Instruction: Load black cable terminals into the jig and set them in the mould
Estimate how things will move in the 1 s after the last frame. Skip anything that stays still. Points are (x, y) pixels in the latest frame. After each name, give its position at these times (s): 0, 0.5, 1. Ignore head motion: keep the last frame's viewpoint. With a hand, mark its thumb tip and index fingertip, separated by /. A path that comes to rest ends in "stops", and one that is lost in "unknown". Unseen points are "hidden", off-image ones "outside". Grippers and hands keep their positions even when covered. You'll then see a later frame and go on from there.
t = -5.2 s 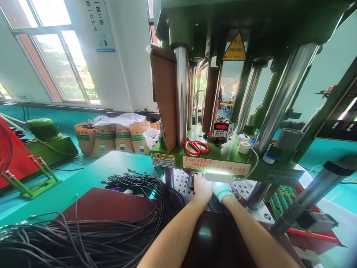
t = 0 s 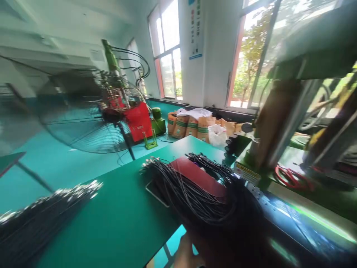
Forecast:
large bundle of black cables: (215, 212) (215, 212) (202, 198)
left hand: (206, 260)/(199, 235) (192, 254)/(192, 238) (144, 173)/(146, 180)

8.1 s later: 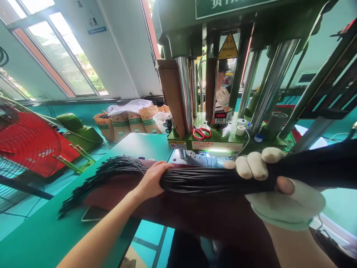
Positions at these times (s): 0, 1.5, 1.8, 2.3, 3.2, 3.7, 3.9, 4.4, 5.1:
large bundle of black cables: (195, 180) (189, 193) (195, 188) (192, 189) (189, 188) (187, 189) (188, 188) (175, 186) (175, 186)
left hand: (166, 179)/(172, 166) (216, 209)/(217, 194) (224, 188)/(220, 186) (224, 187)/(221, 185) (257, 226)/(278, 228) (245, 197)/(243, 188) (241, 192)/(241, 188) (249, 210)/(252, 207) (230, 193)/(230, 195)
right hand: (284, 178)/(276, 157) (286, 222)/(280, 239) (267, 201)/(258, 187) (269, 214)/(261, 184) (263, 186)/(253, 181) (285, 237)/(271, 220) (273, 233)/(263, 227) (296, 215)/(282, 197) (288, 206)/(276, 198)

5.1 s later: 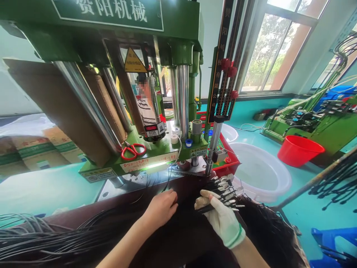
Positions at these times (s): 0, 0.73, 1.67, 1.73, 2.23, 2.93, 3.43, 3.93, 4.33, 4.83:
small bunch of black cables with metal terminals: (208, 208) (199, 208) (190, 228) (190, 226) (193, 231) (162, 213) (183, 216) (197, 219) (193, 216) (191, 216)
left hand: (174, 204)/(175, 205) (174, 219)/(180, 217) (192, 229)/(200, 242) (192, 226)/(200, 241) (195, 215)/(202, 227) (167, 205)/(172, 212) (191, 214)/(187, 222) (202, 222)/(200, 229) (197, 212)/(198, 220) (200, 217)/(196, 221)
right hand: (212, 195)/(205, 191) (220, 200)/(211, 192) (190, 188)/(179, 182) (186, 191)/(174, 186) (183, 210)/(173, 198) (195, 176)/(191, 173) (205, 206)/(203, 209) (207, 207)/(200, 207) (207, 209)/(201, 202) (208, 208)/(202, 199)

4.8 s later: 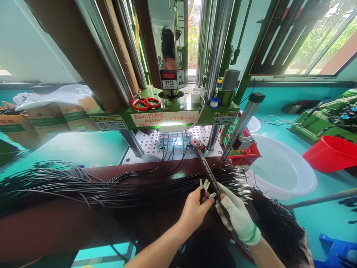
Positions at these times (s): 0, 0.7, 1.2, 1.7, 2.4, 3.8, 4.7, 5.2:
small bunch of black cables with metal terminals: (204, 196) (190, 185) (200, 191) (192, 184) (198, 189) (189, 196) (207, 219) (199, 201)
long metal jig bar: (215, 188) (218, 186) (215, 187) (216, 186) (213, 191) (211, 192) (238, 208) (227, 200)
left hand: (213, 198)/(209, 201) (198, 183)/(200, 184) (213, 191)/(206, 199) (200, 181)/(201, 187) (204, 189)/(202, 198) (191, 177)/(185, 194) (185, 241)/(185, 230) (181, 203)/(181, 205)
right hand: (223, 193)/(216, 183) (224, 192)/(219, 181) (223, 194)/(217, 183) (223, 194)/(217, 183) (221, 196)/(215, 185) (222, 200)/(214, 188) (250, 231)/(239, 208) (242, 218)/(231, 200)

